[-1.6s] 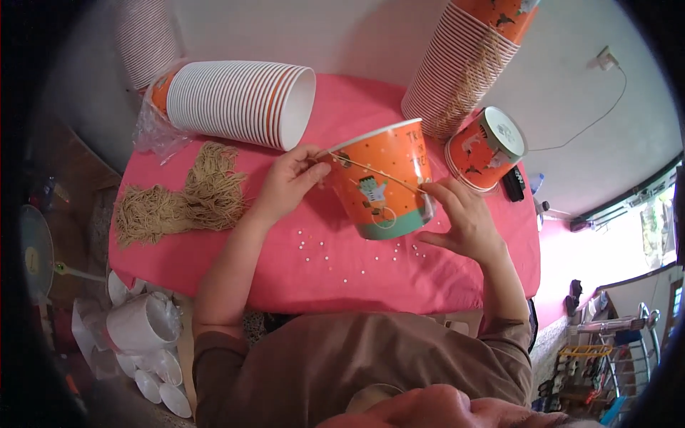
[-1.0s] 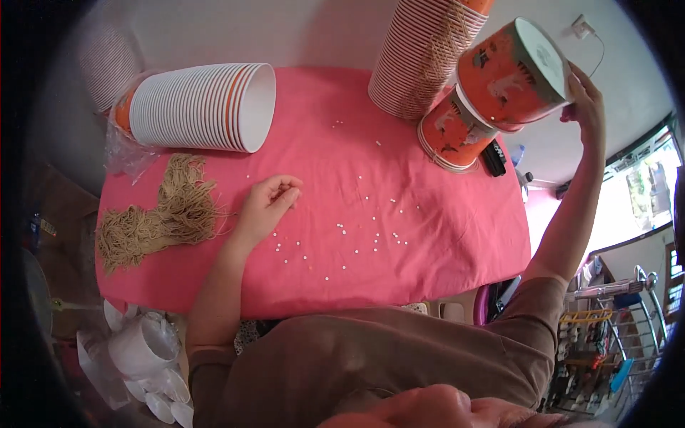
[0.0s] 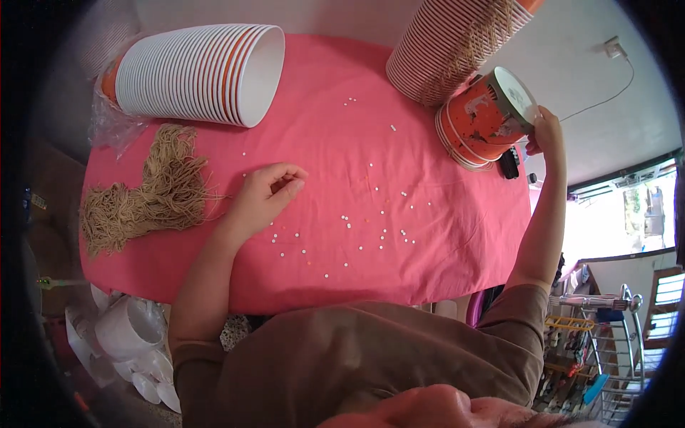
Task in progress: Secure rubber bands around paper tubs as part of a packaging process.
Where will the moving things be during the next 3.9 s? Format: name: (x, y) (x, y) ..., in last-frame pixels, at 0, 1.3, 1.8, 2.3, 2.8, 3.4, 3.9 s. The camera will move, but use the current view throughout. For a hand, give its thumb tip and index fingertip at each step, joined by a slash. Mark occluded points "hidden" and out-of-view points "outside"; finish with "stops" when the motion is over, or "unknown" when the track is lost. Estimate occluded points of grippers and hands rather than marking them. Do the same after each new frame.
orange paper tub with twine handle: (489, 113) (481, 118) (445, 116) (445, 117) (442, 113) (449, 116) (449, 116)
short stack of orange paper tubs: (460, 144) (455, 148) (419, 157) stops
left hand: (301, 184)/(302, 178) (300, 184)/(302, 177) (299, 186)/(301, 177) (299, 186)/(302, 180) (298, 181)/(300, 174) (299, 181)/(301, 176) (387, 112)/(382, 86)
right hand: (541, 119)/(528, 109) (530, 119)/(524, 105) (503, 106)/(495, 89) (500, 108)/(491, 92) (497, 100)/(486, 90) (506, 97)/(491, 107) (481, 70)/(466, 75)

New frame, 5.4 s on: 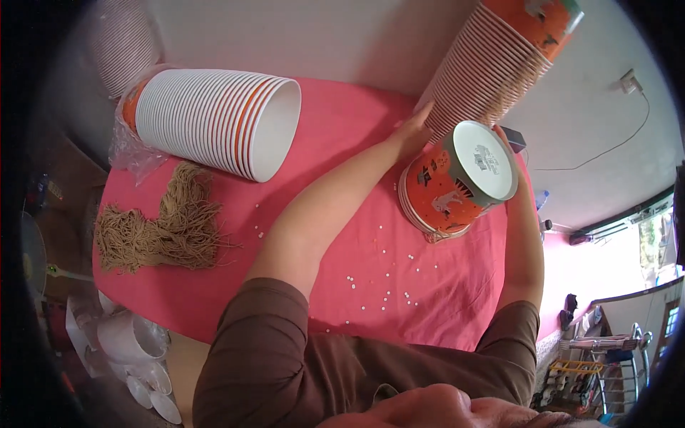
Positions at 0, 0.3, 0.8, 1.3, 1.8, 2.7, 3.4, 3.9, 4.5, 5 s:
orange paper tub with twine handle: (457, 178) (457, 178) (457, 178) (418, 140) (379, 168) stops
short stack of orange paper tubs: (425, 217) (425, 217) (425, 217) (395, 180) (385, 185) (385, 185) hidden hidden hidden hidden
orange paper tub with white inside: (275, 131) (275, 131) (275, 131) (275, 131) (275, 131) (289, 130) (332, 175) (342, 201) (340, 201) (338, 207)
left hand: (428, 125)/(419, 94) (440, 135)/(444, 113) (389, 164)/(398, 151) (353, 184)/(361, 165) (227, 202)/(234, 185) (253, 193)/(247, 152) (205, 193)/(198, 166) (229, 254)/(226, 253) (241, 250)/(235, 249) (233, 248)/(231, 246)
right hand: (484, 128)/(480, 116) (510, 136)/(501, 130) (521, 205)/(523, 152) (449, 157)/(470, 112) (436, 143)/(453, 112) (268, 173)/(266, 163) (357, 217)/(375, 218) (359, 249)/(358, 235) (374, 251)/(363, 242) (370, 261)/(360, 242)

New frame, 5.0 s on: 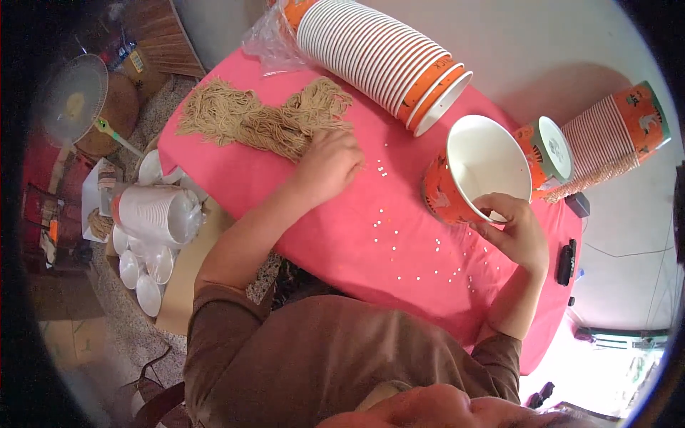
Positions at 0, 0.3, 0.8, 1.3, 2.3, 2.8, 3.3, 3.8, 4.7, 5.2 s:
piece of tan twine: hidden (352, 157) (361, 150) (366, 148) (435, 176) (464, 175) (459, 175) (451, 183) (420, 223) (419, 217)
left hand: (356, 166)/(355, 164) (363, 168)/(362, 163) (432, 170)/(429, 164) (438, 168)/(436, 160) (398, 183)/(412, 182) (452, 172)/(452, 174) (449, 174)/(452, 177) (440, 174)/(443, 177) (437, 174)/(436, 170) (426, 165)/(431, 167)
right hand: (477, 227)/(478, 208) (476, 224)/(477, 206) (468, 174)/(465, 168) (458, 167)/(456, 161) (495, 204)/(497, 184) (485, 181)/(484, 180) (471, 181)/(472, 167) (468, 184)/(474, 177) (447, 171)/(455, 183) (443, 185)/(447, 168)

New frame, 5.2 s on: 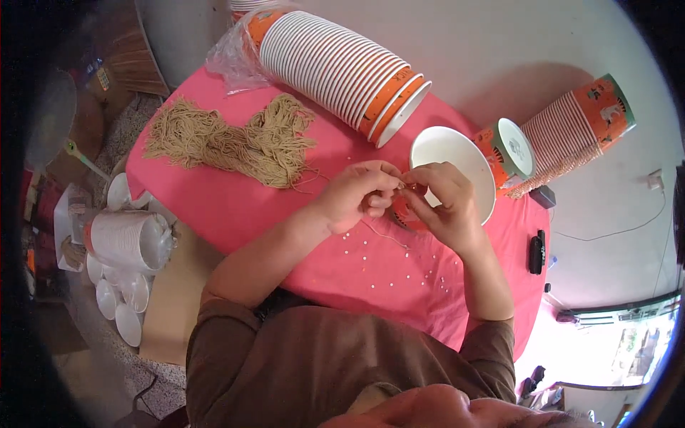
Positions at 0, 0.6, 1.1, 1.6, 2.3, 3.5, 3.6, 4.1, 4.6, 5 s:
piece of tan twine: (387, 227) (396, 204) (396, 203) (391, 210) (404, 208) (388, 226) (388, 226) (383, 226) (385, 216) (424, 201)
left hand: (391, 177)/(395, 179) (398, 184)/(402, 184) (399, 189)/(398, 191) (378, 189)/(381, 185) (396, 218)/(399, 219) (407, 199)/(405, 204) (409, 197)/(406, 203) (416, 192)/(415, 195) (414, 174)/(413, 178) (390, 179)/(396, 166)
right hand: (408, 195)/(411, 178) (426, 190)/(429, 181) (436, 199)/(439, 193) (405, 231)/(402, 223) (394, 231)/(399, 229) (376, 266)/(385, 262) (375, 266)/(384, 263) (371, 269)/(375, 267) (366, 269)/(368, 266) (446, 243)/(443, 242)

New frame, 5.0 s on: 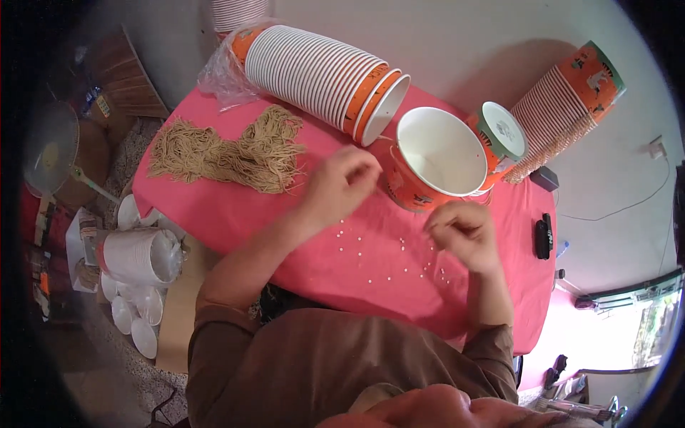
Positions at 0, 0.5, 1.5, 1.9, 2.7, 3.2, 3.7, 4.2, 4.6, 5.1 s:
orange paper tub with white inside: (432, 159) (411, 173) (419, 181) (418, 184) (439, 184) (438, 183) (437, 183) (435, 181) (433, 165) (418, 162)
piece of tan twine: (407, 190) (450, 183) (423, 203) (412, 170) (431, 166) (430, 166) (427, 166) (425, 167) (433, 158) (411, 171)
left hand: (377, 173)/(381, 161) (378, 130)/(372, 130) (417, 209)/(410, 204) (397, 235)/(400, 225) (378, 236)/(392, 222) (379, 237)/(391, 224) (379, 237)/(392, 224) (380, 234)/(392, 221) (394, 196)/(391, 184) (377, 166)/(376, 161)
right hand: (433, 230)/(431, 230) (493, 151)/(481, 157) (428, 222)/(425, 173) (445, 219)/(442, 217) (424, 230)/(424, 225) (423, 231)/(423, 226) (418, 234)/(420, 228) (418, 233)/(414, 227) (421, 210)/(418, 200) (436, 187)/(427, 178)

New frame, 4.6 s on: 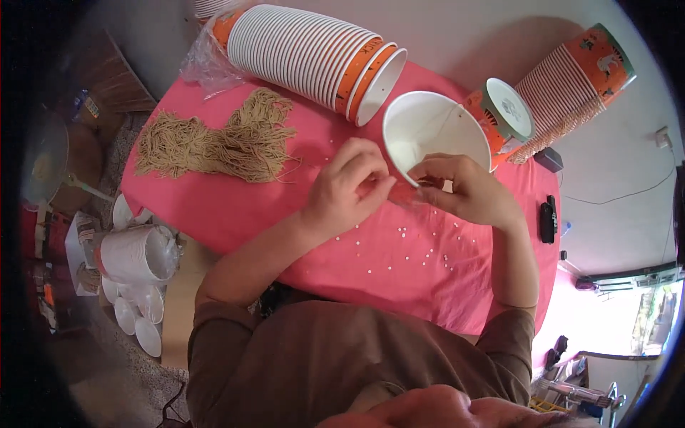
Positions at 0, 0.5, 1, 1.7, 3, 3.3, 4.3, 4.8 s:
orange paper tub with white inside: (433, 148) (417, 144) (394, 167) stops
piece of tan twine: (433, 139) (409, 153) (377, 137) (389, 132) (372, 154) (377, 160) (365, 151) (373, 148)
left hand: (391, 181)/(387, 168) (371, 148)/(370, 143) (359, 126)/(368, 105) (376, 140)/(379, 138) (361, 153)/(367, 153) (364, 154)/(363, 146) (352, 143)/(360, 145) (359, 150)/(363, 145)
right hand: (422, 196)/(418, 185) (437, 170)/(426, 160) (392, 150)/(385, 127) (398, 116)/(387, 114) (378, 151)/(384, 144) (375, 145)/(380, 154) (378, 152)/(375, 144) (389, 149)/(389, 142)

